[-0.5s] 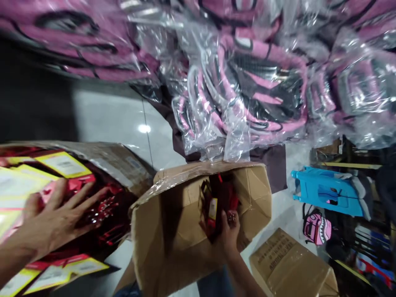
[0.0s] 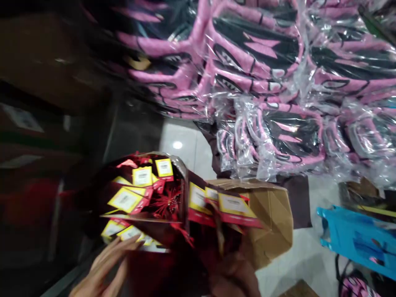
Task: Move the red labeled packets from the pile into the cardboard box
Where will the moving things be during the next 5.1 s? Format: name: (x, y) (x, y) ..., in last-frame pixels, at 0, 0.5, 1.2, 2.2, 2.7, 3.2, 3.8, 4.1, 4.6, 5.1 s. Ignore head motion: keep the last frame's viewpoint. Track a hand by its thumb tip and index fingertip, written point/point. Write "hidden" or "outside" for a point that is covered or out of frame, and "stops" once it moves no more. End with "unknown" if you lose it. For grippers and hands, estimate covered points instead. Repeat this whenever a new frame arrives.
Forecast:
bunch of red packets with yellow labels: (202, 217) (136, 215) (150, 198) hidden hidden hidden hidden hidden hidden hidden
small bunch of red packets: hidden (231, 202) (231, 202) (234, 207) (236, 210) (229, 224) (190, 235) (149, 215) (156, 198) (162, 192)

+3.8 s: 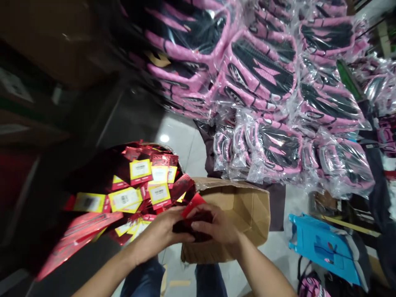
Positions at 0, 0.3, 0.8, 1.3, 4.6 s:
small bunch of red packets: (193, 218) (149, 201) (155, 187) (157, 183) hidden
open brown cardboard box: (230, 219) (230, 219) (230, 219) (230, 219) outside
left hand: (194, 238)/(197, 226) (144, 214)/(145, 211) (146, 194)/(142, 179) (146, 185)/(151, 175) unknown
right hand: (191, 227)/(188, 222) (135, 208)/(142, 205) (165, 196)/(178, 182) (154, 192)/(166, 177) outside

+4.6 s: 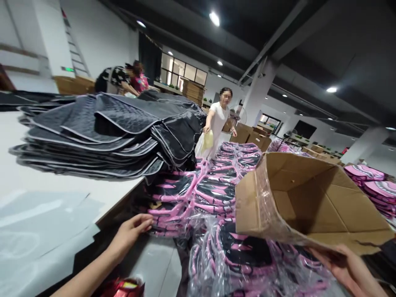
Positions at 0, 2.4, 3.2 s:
yellow paper sheet marked 7741: (209, 139) outside outside
left hand: (154, 219)/(152, 219) outside outside
right hand: (326, 245)/(322, 234) outside/(101, 286) (161, 273)/(153, 267)

